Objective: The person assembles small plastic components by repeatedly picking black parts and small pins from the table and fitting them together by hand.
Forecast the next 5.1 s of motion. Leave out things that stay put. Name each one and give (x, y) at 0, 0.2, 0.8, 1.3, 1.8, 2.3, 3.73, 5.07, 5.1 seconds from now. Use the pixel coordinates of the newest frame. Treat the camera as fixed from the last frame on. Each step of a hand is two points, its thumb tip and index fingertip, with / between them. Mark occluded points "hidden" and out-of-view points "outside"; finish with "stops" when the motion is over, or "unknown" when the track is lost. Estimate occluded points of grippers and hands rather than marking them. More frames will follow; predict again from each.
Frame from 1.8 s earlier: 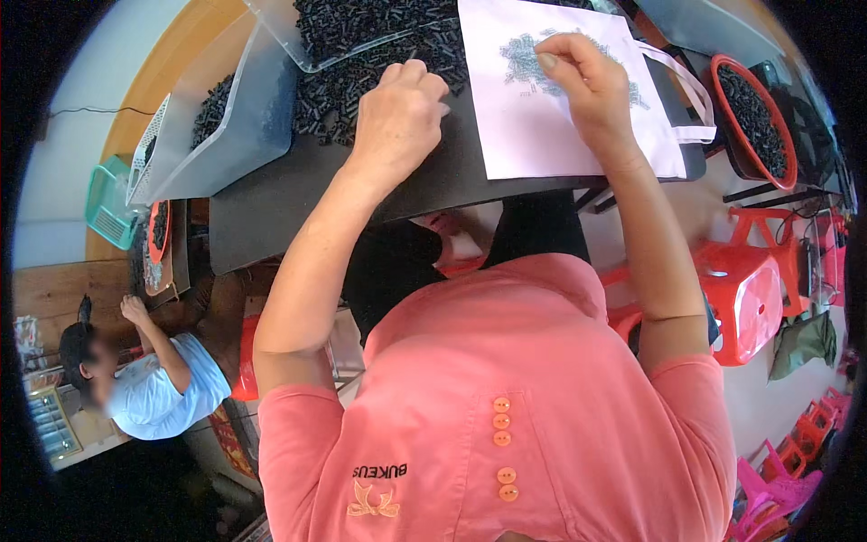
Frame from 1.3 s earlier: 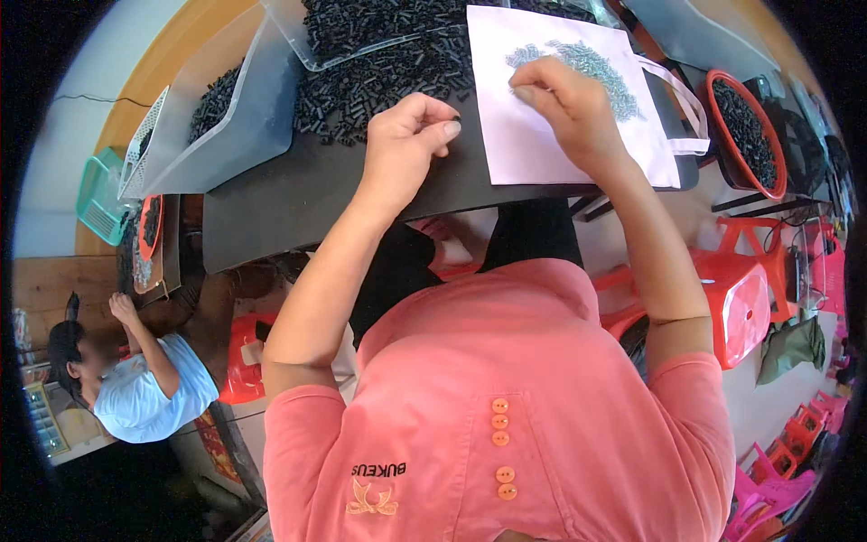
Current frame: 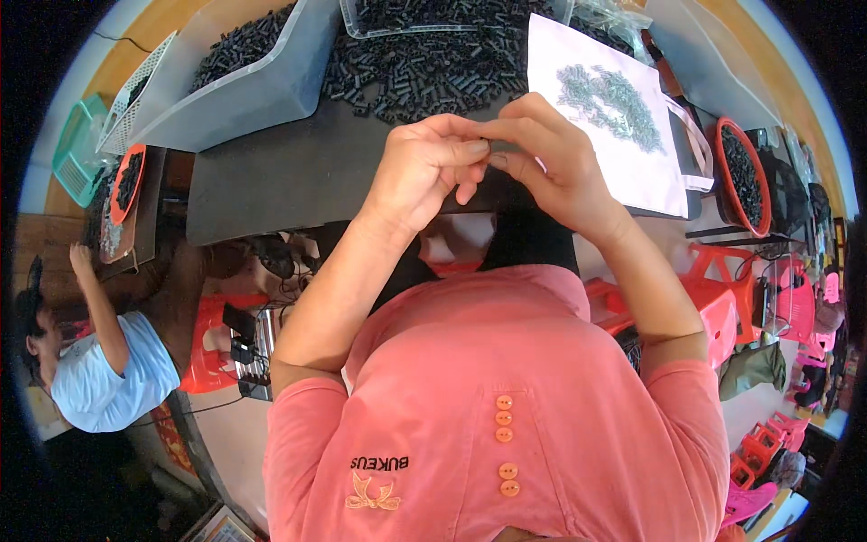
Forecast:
small black plastic part: (488, 146) (488, 147) (479, 136) (484, 144) (426, 73) (431, 65) (468, 99) (481, 118) (482, 117)
small black plastic part: hidden hidden hidden hidden hidden (423, 132) (472, 89) hidden hidden
left hand: (478, 140)/(485, 134) (477, 139)/(485, 132) (474, 139)/(478, 136) (482, 152)/(484, 145) (421, 75)/(429, 68) (425, 66)/(437, 63) (468, 99)/(468, 94) (481, 113)/(485, 121) (480, 114)/(484, 122)
right hand: (505, 155)/(487, 135) (507, 152)/(489, 130) (479, 72)/(477, 63) (459, 58)/(459, 54) (456, 116)/(450, 106) (435, 137)/(425, 126) (479, 90)/(479, 84) (479, 134)/(494, 126) (478, 134)/(495, 127)

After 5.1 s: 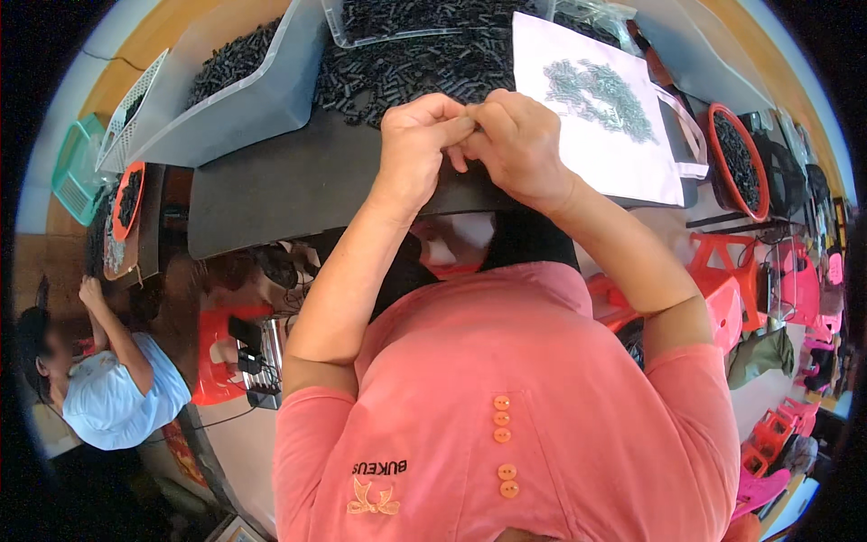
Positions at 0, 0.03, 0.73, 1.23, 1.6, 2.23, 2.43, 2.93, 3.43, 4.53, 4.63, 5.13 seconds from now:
small black plastic part: hidden hidden hidden hidden hidden hidden hidden (493, 85) (487, 130) (444, 135) (441, 136) (449, 142)
small metal pin: hidden hidden hidden hidden (582, 117) (536, 105) (532, 112) (530, 115) (492, 121) hidden hidden hidden
left hand: (470, 114)/(474, 122) (469, 116)/(474, 123) (299, 33)/(299, 18) (551, 112)/(549, 108) (579, 119)/(574, 122) (467, 90)/(462, 89) (488, 81)/(484, 70) (491, 93)/(489, 86) (485, 133)/(488, 129) (441, 140)/(445, 133) (440, 142)/(444, 135) (448, 147)/(450, 142)
right hand: (469, 135)/(483, 127) (469, 135)/(484, 128) (596, 112)/(597, 106) (595, 117)/(597, 112) (588, 128)/(586, 112) (545, 114)/(542, 104) (538, 120)/(536, 114) (535, 122)/(533, 115) (507, 122)/(505, 115) (524, 141)/(523, 127) (522, 140)/(519, 129) (442, 61)/(435, 57)

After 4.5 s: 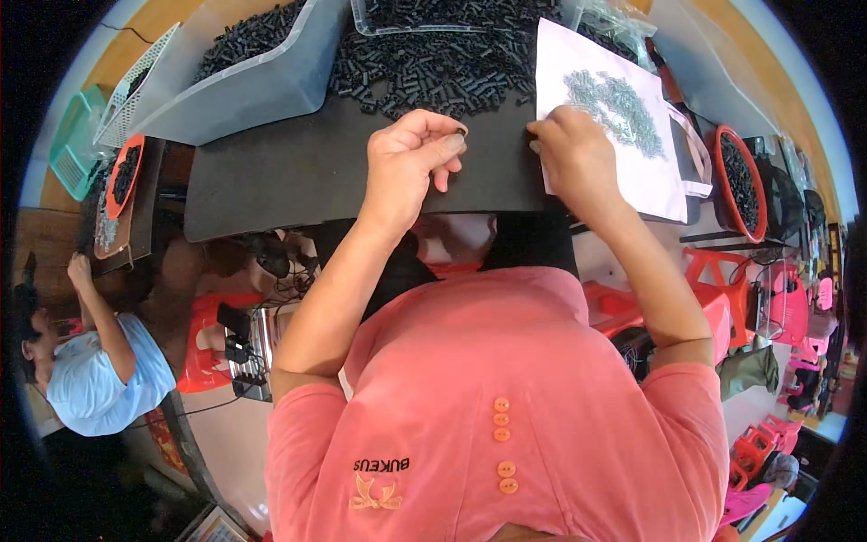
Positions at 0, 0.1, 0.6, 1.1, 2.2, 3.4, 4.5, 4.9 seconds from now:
left hand: (457, 137)/(461, 131) (457, 140)/(461, 133) (465, 145)/(467, 140) (467, 148)/(469, 143) (455, 136)/(454, 129) (446, 130)/(447, 125) (500, 149)/(500, 158) outside
right hand: (538, 146)/(538, 132) (536, 145)/(535, 134) (461, 58)/(455, 53) (456, 65)/(447, 56) (472, 123)/(460, 114) (468, 142)/(465, 106) (500, 175)/(514, 134) (655, 127)/(656, 116)

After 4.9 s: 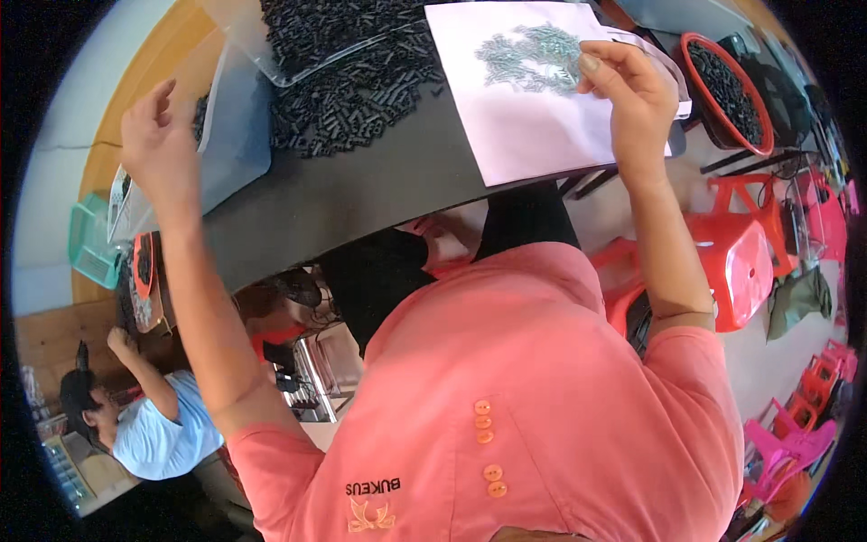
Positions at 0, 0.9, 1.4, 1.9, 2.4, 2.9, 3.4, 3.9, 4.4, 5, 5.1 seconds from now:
small metal pin: hidden hidden hidden hidden (509, 105) (499, 102) (488, 98) (475, 94) (476, 84) (434, 80) (433, 83)
left hand: (191, 94)/(185, 82) (514, 91)/(505, 85) (517, 86)/(514, 76) (503, 98)/(499, 87) (496, 97)/(503, 88) (512, 106)/(510, 100) (522, 101)/(518, 99) (466, 92)/(469, 101) (392, 62)/(384, 58) (430, 105)/(429, 101) (437, 112)/(433, 110)
right hand: (583, 63)/(581, 49) (555, 89)/(554, 83) (559, 89)/(557, 85) unknown

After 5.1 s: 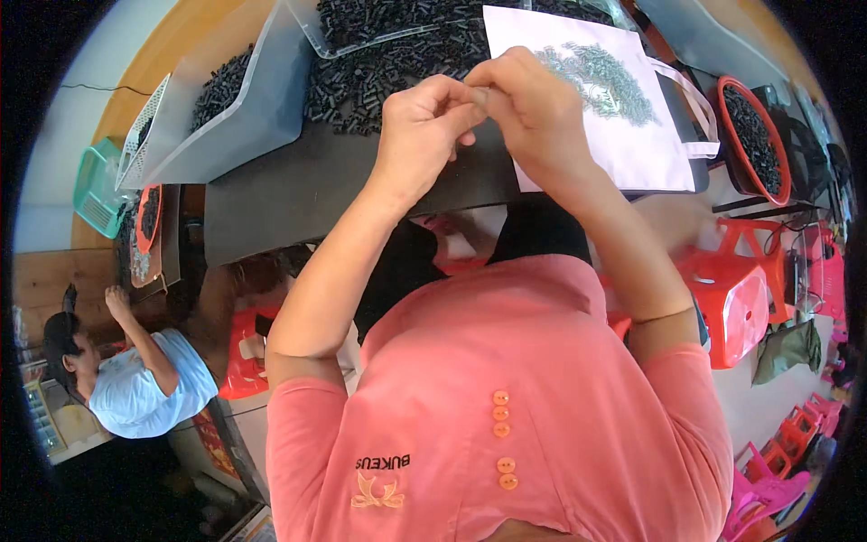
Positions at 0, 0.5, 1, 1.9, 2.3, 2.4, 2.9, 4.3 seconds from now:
small black plastic part: (477, 97) (480, 112) (452, 125) (453, 141) (440, 145) (440, 147) (448, 162) (440, 149)
small metal pin: (486, 81) (481, 96) (464, 112) hidden hidden hidden hidden hidden
left hand: (483, 110)/(479, 107) (484, 126)/(473, 111) (455, 128)/(447, 123) (454, 144)/(456, 138) (439, 151)/(441, 145) (440, 155)/(442, 148) (448, 175)/(446, 166) (439, 159)/(442, 150)
right hand: (479, 96)/(483, 87) (493, 96)/(488, 91) (480, 113)/(475, 105) (463, 143)/(454, 134) (447, 88)/(437, 79) (428, 66)/(418, 62) (412, 66)/(398, 57) (398, 68)/(399, 60)

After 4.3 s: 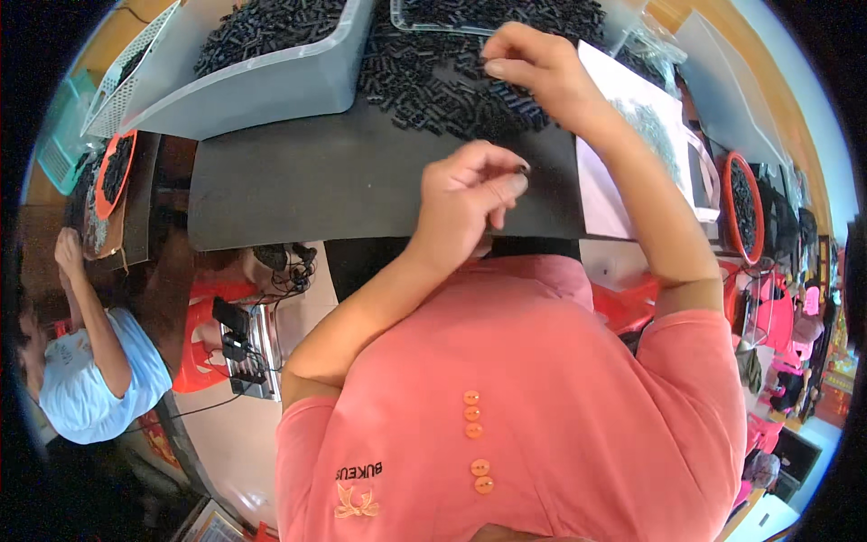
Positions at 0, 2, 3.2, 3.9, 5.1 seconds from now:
small black plastic part: (522, 171) (545, 168) (549, 175) hidden hidden
small black plastic part: (484, 61) (556, 157) hidden hidden hidden
left hand: (520, 181)/(523, 172) (549, 174)/(548, 170) (548, 181)/(549, 181) (438, 45)/(430, 45) (605, 136)/(602, 133)
right hand: (490, 69)/(491, 60) (565, 163)/(565, 155) (543, 193)/(563, 168) (536, 215)/(579, 165) (654, 173)/(654, 163)

